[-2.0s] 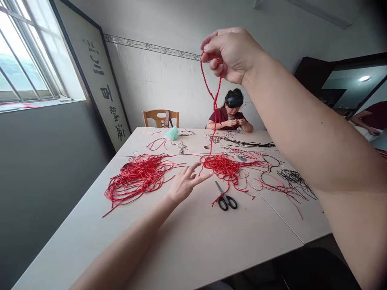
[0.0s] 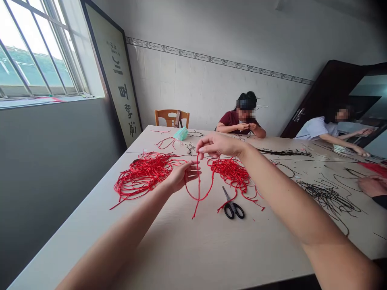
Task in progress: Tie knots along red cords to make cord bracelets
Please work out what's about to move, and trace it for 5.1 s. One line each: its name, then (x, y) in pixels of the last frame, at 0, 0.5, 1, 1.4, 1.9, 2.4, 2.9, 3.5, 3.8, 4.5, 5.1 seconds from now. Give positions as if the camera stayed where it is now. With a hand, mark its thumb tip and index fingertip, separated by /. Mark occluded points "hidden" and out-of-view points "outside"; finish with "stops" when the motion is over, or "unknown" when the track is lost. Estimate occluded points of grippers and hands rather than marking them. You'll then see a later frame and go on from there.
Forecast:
braided red cord: (205, 197) (203, 166) (205, 169) (200, 181) (206, 179) (213, 180) (206, 205) (204, 189) (194, 202) (208, 187) (197, 198)
thin red string: hidden hidden hidden hidden hidden hidden hidden hidden hidden (189, 126) (210, 188)
left hand: (191, 160)/(198, 163) (200, 175)/(207, 184) (201, 186)/(206, 190) (200, 174)/(203, 186) (204, 179)/(208, 189) (210, 188)/(213, 194) (207, 182)/(213, 185) (197, 181)/(198, 183) (199, 184)/(199, 185) (199, 177)/(202, 183) (206, 181)/(209, 186)
right hand: (201, 153)/(199, 153) (208, 157)/(208, 157) (212, 162)/(212, 161) (206, 174)/(206, 185) (212, 171)/(210, 171) (222, 167)/(222, 166) (211, 172)/(209, 174) (193, 178)/(199, 178) (165, 171)/(166, 171) (195, 127)/(198, 128) (211, 176)/(209, 179)

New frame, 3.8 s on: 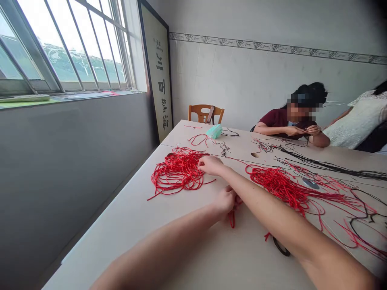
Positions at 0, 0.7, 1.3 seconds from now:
braided red cord: (233, 214) (254, 201) (241, 214)
thin red string: hidden (243, 123) (260, 205)
left hand: (240, 194)/(240, 195) (243, 187)/(244, 194) (256, 195)/(258, 202)
right hand: (199, 170)/(200, 170) (252, 125)/(255, 127) (262, 190)/(258, 193)

